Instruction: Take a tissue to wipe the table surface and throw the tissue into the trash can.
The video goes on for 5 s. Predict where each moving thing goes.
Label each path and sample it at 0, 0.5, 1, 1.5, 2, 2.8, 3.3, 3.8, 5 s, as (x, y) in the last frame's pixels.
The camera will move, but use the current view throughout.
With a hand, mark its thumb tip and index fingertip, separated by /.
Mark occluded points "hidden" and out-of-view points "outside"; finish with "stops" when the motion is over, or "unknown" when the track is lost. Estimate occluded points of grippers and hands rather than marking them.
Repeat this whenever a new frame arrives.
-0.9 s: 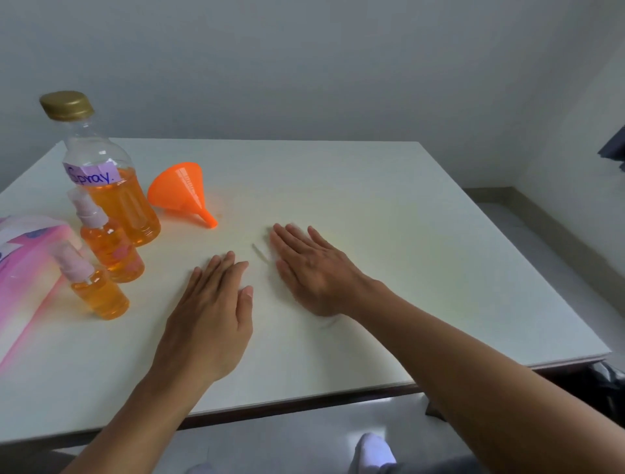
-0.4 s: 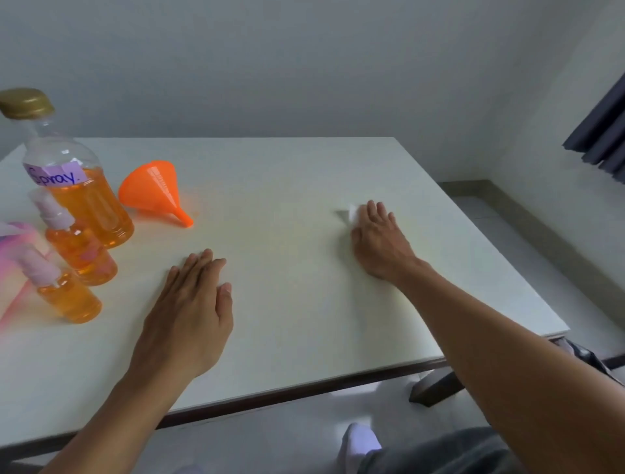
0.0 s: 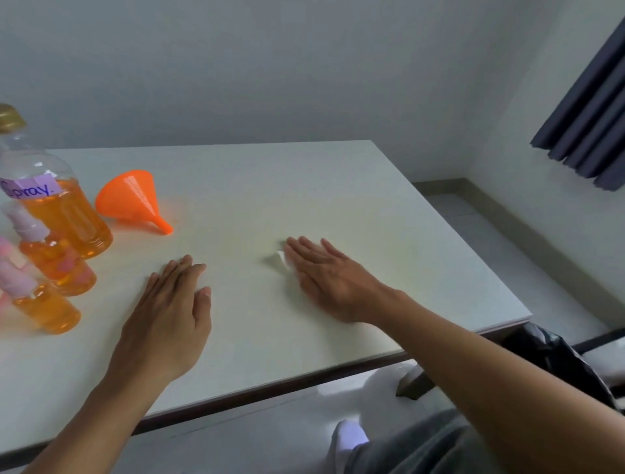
white tissue: (308, 276) (311, 273) (301, 293) (297, 301) (311, 293) (239, 274) (370, 234) (261, 272) (496, 266)
left hand: (201, 287)/(201, 261) (203, 286)/(200, 258) (202, 284)/(199, 256) (203, 285)/(199, 257) (201, 287)/(200, 258) (200, 286)/(196, 256) (202, 284)/(196, 254) (201, 283)/(188, 254) (429, 294)/(424, 262)
right hand: (304, 272)/(291, 242) (302, 263)/(302, 235) (301, 283)/(286, 253) (286, 302)/(289, 256) (308, 285)/(311, 249) (232, 271)/(235, 238) (351, 228)/(376, 211) (254, 273)/(258, 237) (514, 262)/(498, 243)

